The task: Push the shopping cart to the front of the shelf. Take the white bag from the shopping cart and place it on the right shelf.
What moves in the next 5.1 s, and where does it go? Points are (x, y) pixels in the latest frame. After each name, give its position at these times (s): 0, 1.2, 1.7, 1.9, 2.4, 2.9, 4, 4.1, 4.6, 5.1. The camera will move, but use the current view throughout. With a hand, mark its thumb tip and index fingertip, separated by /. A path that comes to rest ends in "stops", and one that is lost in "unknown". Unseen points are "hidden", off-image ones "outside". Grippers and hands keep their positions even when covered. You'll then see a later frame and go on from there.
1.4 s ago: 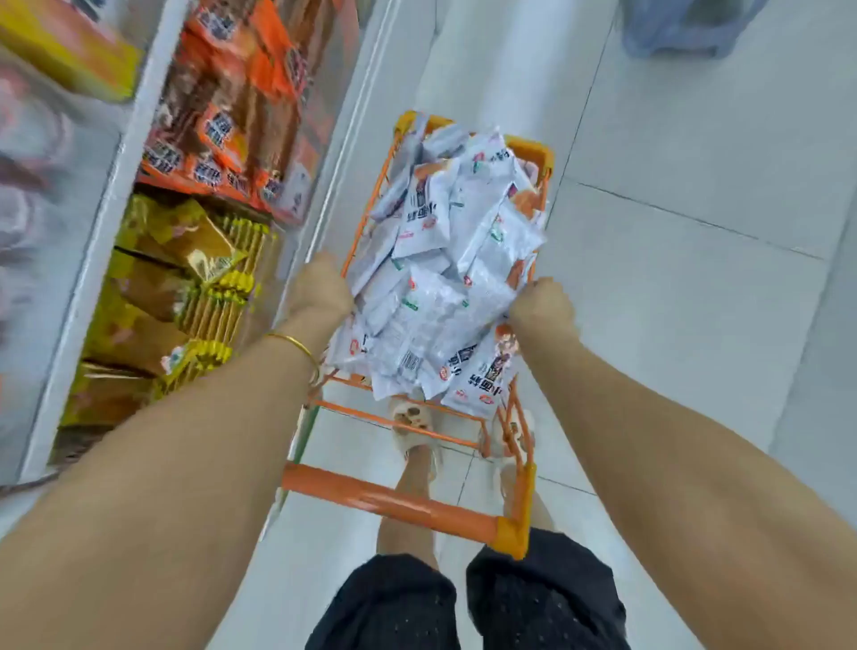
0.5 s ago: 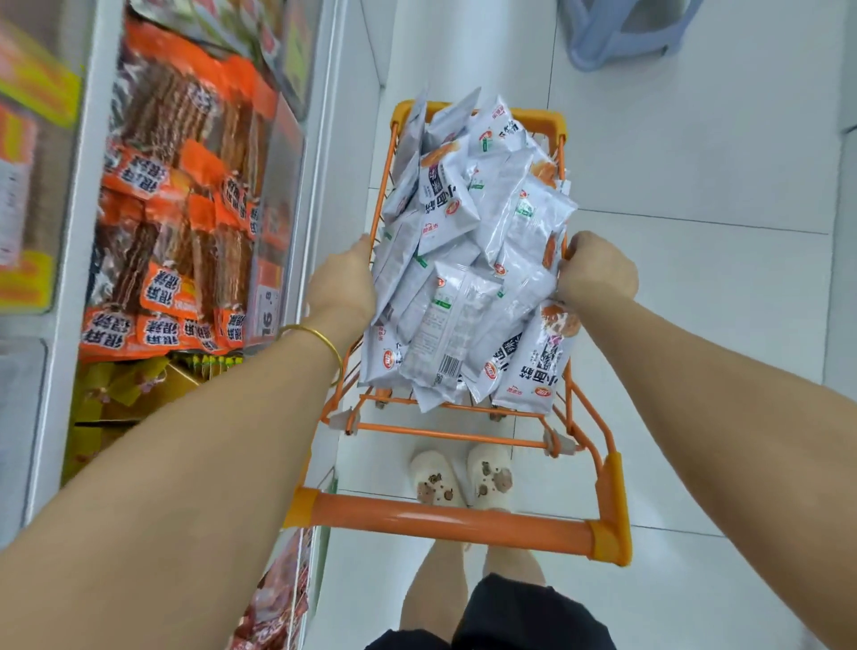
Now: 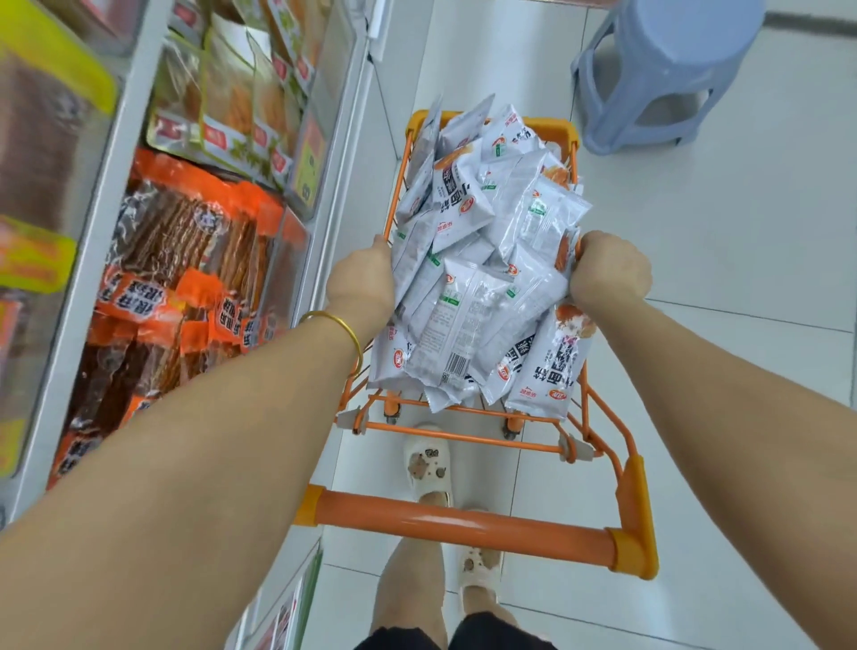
orange shopping cart: (479, 295) (479, 75) (471, 9) outside outside outside outside outside outside outside
left hand: (364, 271)/(373, 240) outside outside outside outside outside outside outside outside outside
right hand: (604, 269)/(587, 264) outside outside outside outside outside outside outside outside outside

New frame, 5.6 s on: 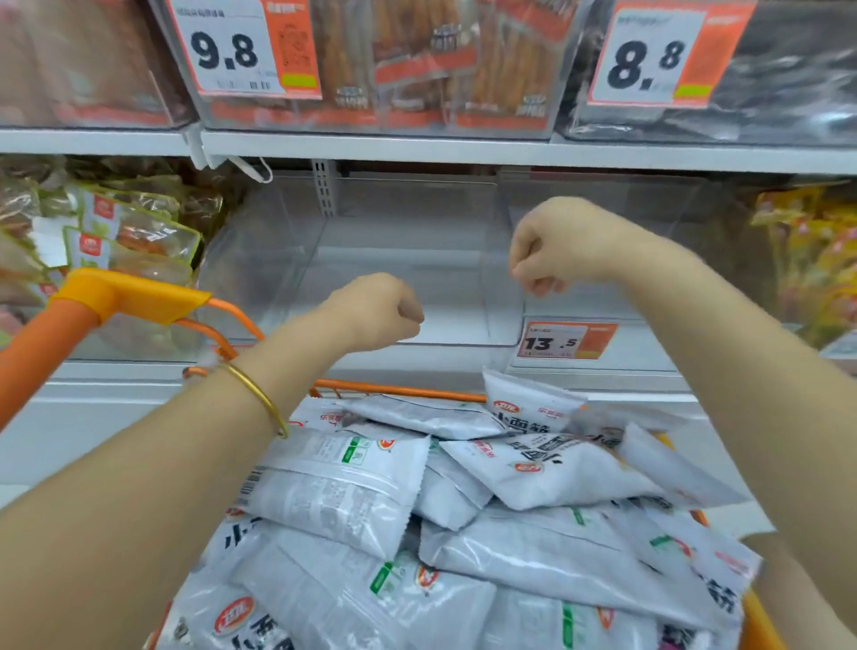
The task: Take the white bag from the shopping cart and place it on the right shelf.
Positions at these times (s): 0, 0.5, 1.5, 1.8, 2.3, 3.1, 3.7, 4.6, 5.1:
white snack bag: (532, 405) (532, 405) (532, 405) (529, 398) (475, 321) (605, 259) (521, 240) (566, 226) (566, 226)
white snack bag: (619, 421) (619, 421) (619, 421) (619, 421) (619, 421) (619, 421) (619, 421) (665, 424) (619, 323)
left hand: (412, 321)/(421, 316) (452, 355)/(466, 351) (392, 356)/(372, 361) (375, 355)/(375, 346) (371, 351)/(373, 337) (534, 273)/(511, 242) (536, 286)/(515, 248) (562, 281)/(553, 262) (634, 332)/(624, 305)
right hand: (527, 273)/(521, 286) (580, 324)/(572, 333) (521, 317)/(555, 338) (535, 393)/(561, 392) (484, 276)/(494, 280) (601, 261)/(608, 264) (529, 243)/(534, 239) (639, 396)/(636, 395) (633, 238)/(632, 253)

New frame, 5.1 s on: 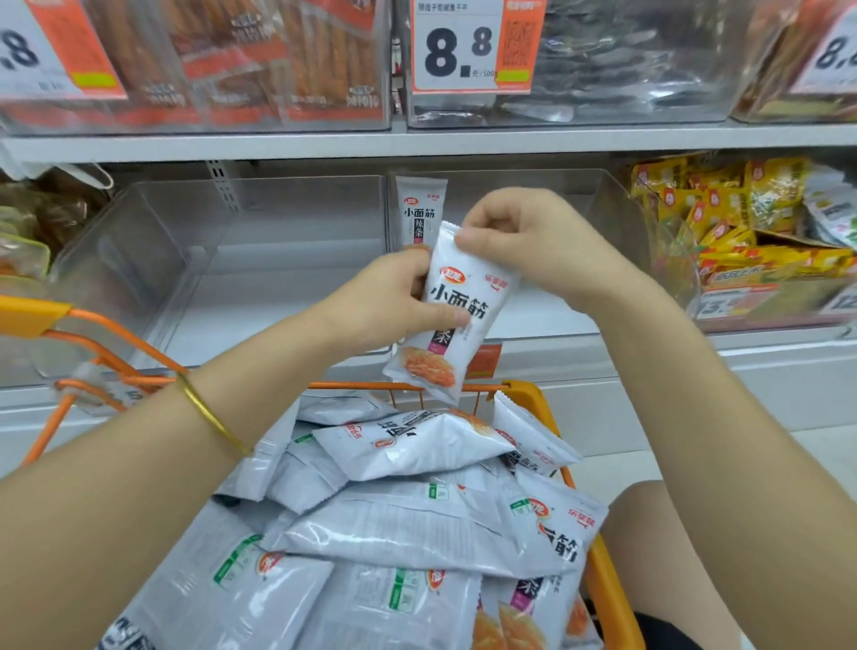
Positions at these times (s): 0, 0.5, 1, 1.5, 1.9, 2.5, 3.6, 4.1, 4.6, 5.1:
white snack bag: (453, 312) (448, 236) (418, 224) (420, 189) stops
white snack bag: (532, 434) (532, 434) (532, 434) (532, 434) (532, 437) (489, 323) (422, 242) stops
left hand: (468, 319)/(463, 294) (424, 260)/(404, 234) (416, 274)/(408, 238) (415, 268)/(412, 231) (446, 314)/(453, 293) (497, 330)/(495, 310) (416, 293)/(404, 240) stops
right hand: (455, 229)/(462, 244) (444, 263)/(448, 251) (421, 246)/(439, 226) (438, 246)/(454, 228) (471, 407)/(501, 405) (490, 258)/(487, 262) (423, 244)/(432, 241) (416, 252)/(443, 241) (424, 240)/(434, 245) (426, 252)/(457, 236)

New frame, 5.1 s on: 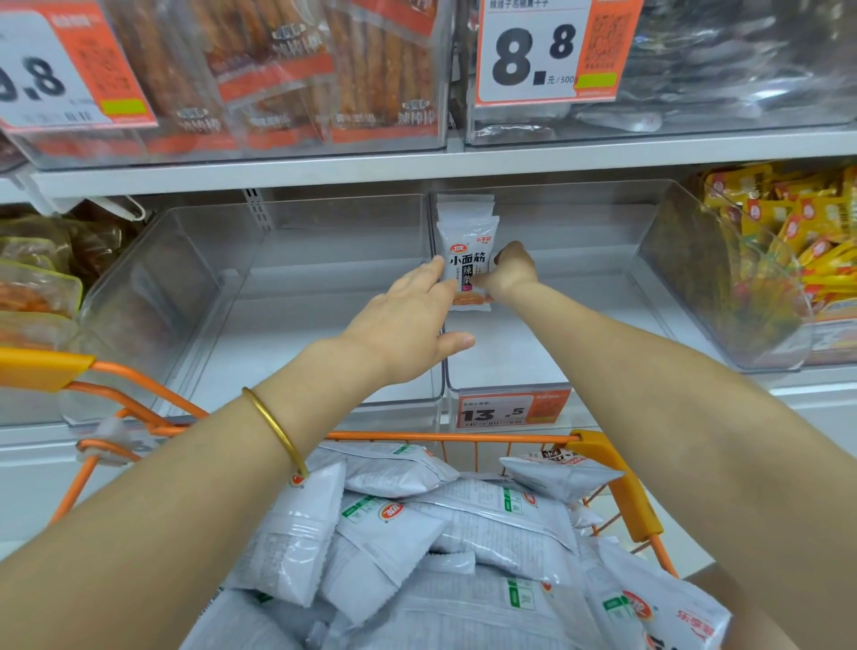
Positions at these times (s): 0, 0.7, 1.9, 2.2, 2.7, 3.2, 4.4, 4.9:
white snack bag: (558, 474) (548, 473) (521, 285) (487, 274) (469, 275) (472, 278) (467, 281) (468, 274)
left hand: (473, 330)/(456, 270) (499, 350)/(496, 307) (478, 299)/(438, 271) (470, 339)/(455, 286) (467, 346)/(457, 277) (468, 345)/(459, 277) (455, 363)/(464, 301) (451, 369)/(462, 307)
right hand: (470, 274)/(504, 256) (561, 495)/(544, 459) (509, 312)/(501, 300) (475, 310)/(483, 284) (474, 284)/(491, 269) (477, 295)/(501, 282) (478, 251)/(491, 262) (477, 334)/(488, 333)

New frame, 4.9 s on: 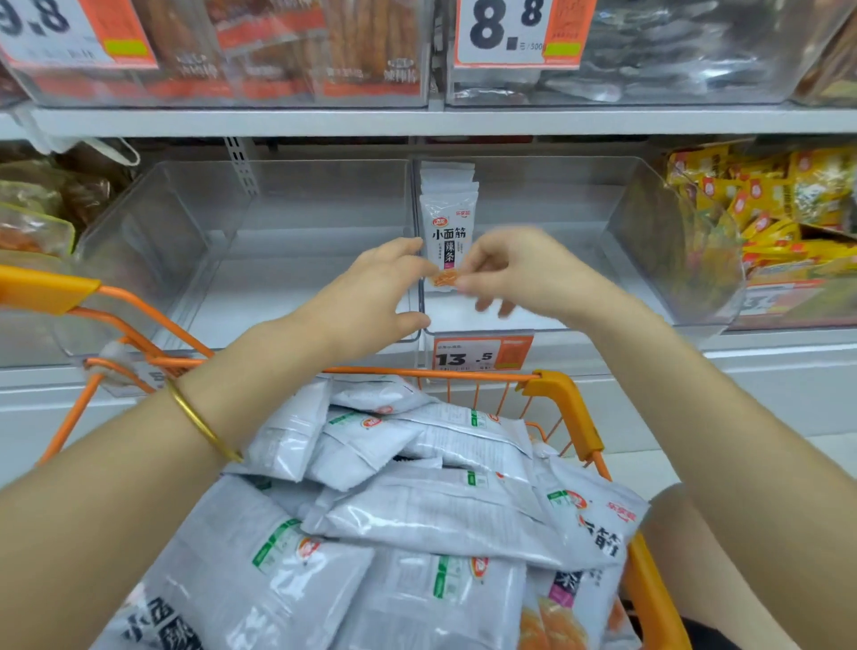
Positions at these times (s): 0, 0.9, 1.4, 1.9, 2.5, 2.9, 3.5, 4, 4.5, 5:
white snack bag: (466, 440) (523, 371) (477, 304) (466, 246) (454, 254) (455, 255) (458, 257) (454, 251) (455, 252) (447, 205)
left hand: (428, 312)/(440, 258) (499, 409)/(499, 357) (486, 313)/(489, 306) (452, 298)/(434, 236) (439, 327)/(433, 234) (452, 289)/(441, 228) (438, 226)/(456, 223) (437, 238)/(444, 227) (434, 257)/(427, 234) (386, 289)/(399, 281)
right hand: (452, 281)/(462, 280) (511, 349)/(500, 360) (487, 299)/(466, 298) (467, 265)/(472, 247) (451, 267)/(471, 248) (447, 267)/(461, 255) (456, 273)/(465, 268) (457, 277)/(469, 271) (455, 275)/(477, 274) (405, 405)/(398, 376)

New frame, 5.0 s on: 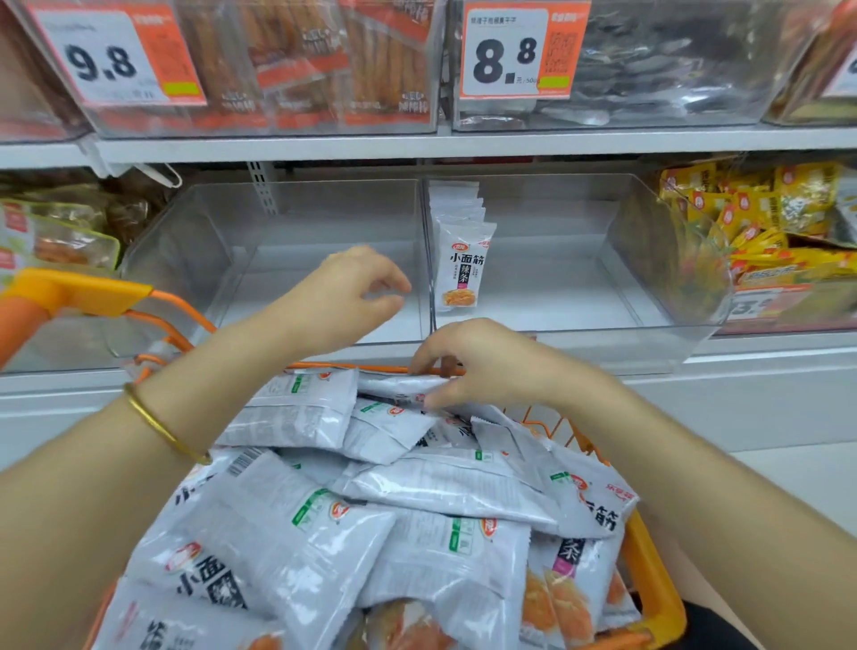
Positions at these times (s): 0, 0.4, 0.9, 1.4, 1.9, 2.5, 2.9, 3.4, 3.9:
white snack bag: (402, 390) (441, 316) (478, 284) (467, 266) (459, 266) (454, 251) stops
white snack bag: (292, 409) (292, 409) (292, 409) (292, 409) (292, 409) (297, 377) (332, 312) (435, 275) (480, 265)
left hand: (400, 292)/(411, 286) (437, 327)/(432, 319) (486, 287)/(470, 292) (447, 289)/(438, 250) (443, 294)/(437, 251) (370, 397)/(371, 340) (370, 265)/(380, 262) (431, 204)/(437, 212) (438, 272)/(430, 238)
right hand: (418, 396)/(411, 372) (463, 257)/(467, 262) (477, 263)/(470, 280) (467, 286)/(477, 271) (461, 285)/(488, 267) (413, 307)/(413, 290) (419, 308)/(409, 297) (439, 298)/(433, 297) (466, 299)/(473, 278)

